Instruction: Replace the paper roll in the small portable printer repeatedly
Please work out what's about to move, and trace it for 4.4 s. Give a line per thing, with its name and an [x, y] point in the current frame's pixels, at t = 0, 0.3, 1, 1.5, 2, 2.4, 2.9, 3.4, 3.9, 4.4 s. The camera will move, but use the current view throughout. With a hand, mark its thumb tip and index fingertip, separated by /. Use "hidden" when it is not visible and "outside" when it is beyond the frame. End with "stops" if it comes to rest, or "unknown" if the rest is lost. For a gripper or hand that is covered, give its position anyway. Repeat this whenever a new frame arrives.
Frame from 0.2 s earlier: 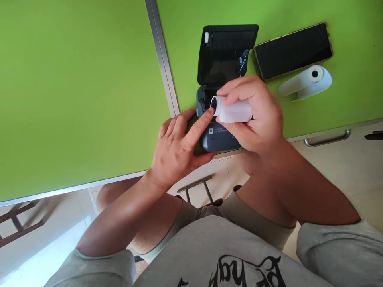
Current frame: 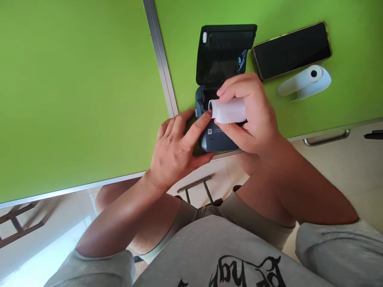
small dark portable printer: [218, 124] [218, 119] [220, 118] stops
thin white paper roll with wide black core: [228, 110] [234, 100] [222, 106] [220, 115] [222, 116] hidden hidden hidden hidden hidden
left hand: [212, 150]/[208, 113] [214, 150]/[205, 104] [213, 150]/[203, 109] [213, 149]/[217, 123] [213, 150]/[218, 125] [212, 149]/[213, 113] [215, 152]/[199, 102] [212, 150]/[215, 114] [215, 151]/[202, 105] [218, 155]/[204, 108]
right hand: [221, 120]/[219, 107] [226, 111]/[231, 98] [220, 103]/[224, 105] [228, 119]/[228, 122] [263, 81]/[256, 54] [222, 111]/[222, 84] [227, 104]/[218, 91] [216, 108]/[213, 87] [228, 93]/[216, 90] [249, 78]/[227, 91]

